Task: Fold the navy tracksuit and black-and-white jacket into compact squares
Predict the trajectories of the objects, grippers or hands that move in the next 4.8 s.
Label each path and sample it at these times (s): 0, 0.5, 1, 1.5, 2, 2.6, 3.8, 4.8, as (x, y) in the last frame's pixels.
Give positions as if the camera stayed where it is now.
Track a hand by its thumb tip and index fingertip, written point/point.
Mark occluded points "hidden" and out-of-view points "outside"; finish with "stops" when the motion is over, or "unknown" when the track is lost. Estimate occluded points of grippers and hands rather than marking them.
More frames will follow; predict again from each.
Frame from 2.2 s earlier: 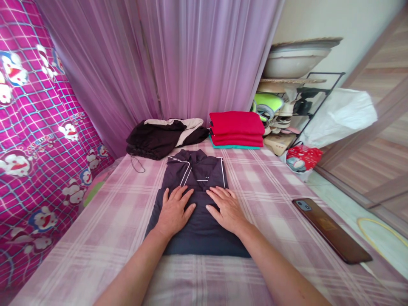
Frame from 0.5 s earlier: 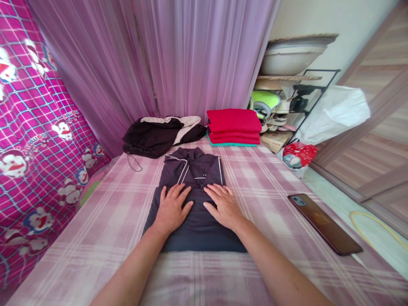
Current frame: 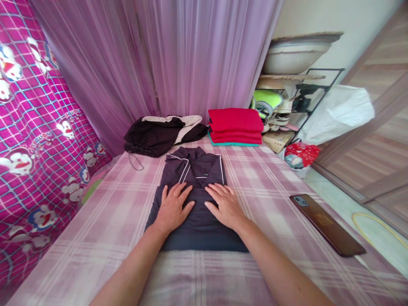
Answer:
navy tracksuit: (197, 199) (197, 199) (197, 199) (197, 199) (194, 203) (195, 200) (192, 179) (193, 184)
left hand: (191, 201)/(192, 187) (181, 198)/(181, 185) (158, 196)/(162, 194) (152, 221)/(158, 213) (150, 256)/(162, 216) (147, 235)/(152, 219) (168, 166)/(162, 157) (181, 173)/(179, 165)
right hand: (207, 201)/(204, 189) (210, 200)/(207, 188) (233, 193)/(226, 192) (237, 216)/(229, 210) (241, 253)/(230, 217) (241, 235)/(233, 219) (215, 165)/(219, 156) (205, 172)/(210, 166)

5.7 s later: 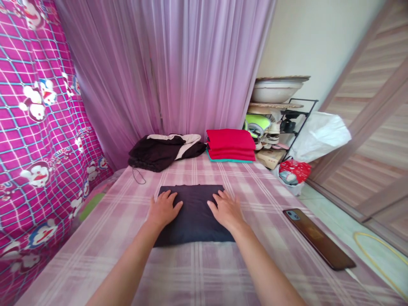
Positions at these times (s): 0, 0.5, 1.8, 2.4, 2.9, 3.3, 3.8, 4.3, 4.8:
left hand: (181, 201)/(177, 193) (190, 193)/(187, 186) stops
right hand: (208, 200)/(211, 193) (195, 197)/(196, 189) (243, 192)/(239, 191) (246, 193)/(242, 193) (246, 193)/(242, 192) (244, 192)/(242, 191) stops

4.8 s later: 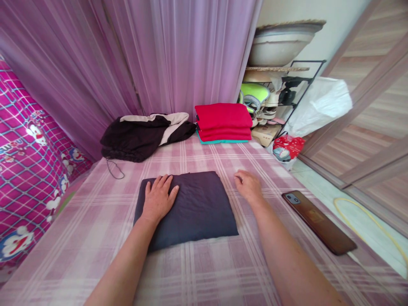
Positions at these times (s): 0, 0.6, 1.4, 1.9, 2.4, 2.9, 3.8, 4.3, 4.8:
right hand: (236, 177)/(233, 175) (199, 190)/(199, 179) (199, 190)/(198, 179) (225, 176)/(223, 172) (239, 171)/(234, 172) (242, 171)/(238, 173) (245, 169)/(239, 172) stops

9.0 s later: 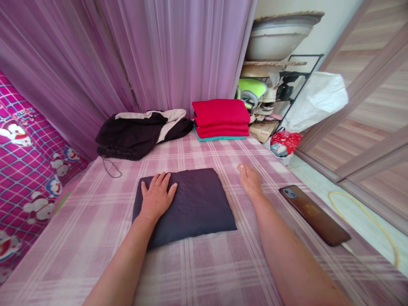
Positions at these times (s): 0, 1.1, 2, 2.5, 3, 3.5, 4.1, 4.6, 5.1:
right hand: (242, 165)/(237, 167) (243, 164)/(236, 168) (245, 165)/(238, 170) (248, 165)/(241, 170) stops

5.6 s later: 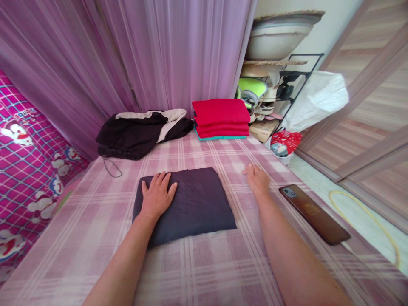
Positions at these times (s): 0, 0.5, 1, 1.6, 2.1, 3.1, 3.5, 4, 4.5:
right hand: (249, 165)/(242, 172) (242, 165)/(236, 165) (240, 166)/(232, 168) (239, 167)/(235, 163) (242, 166)/(239, 161) (251, 166)/(245, 167) (245, 167)/(240, 169) (251, 167)/(245, 169) (253, 167)/(251, 168)

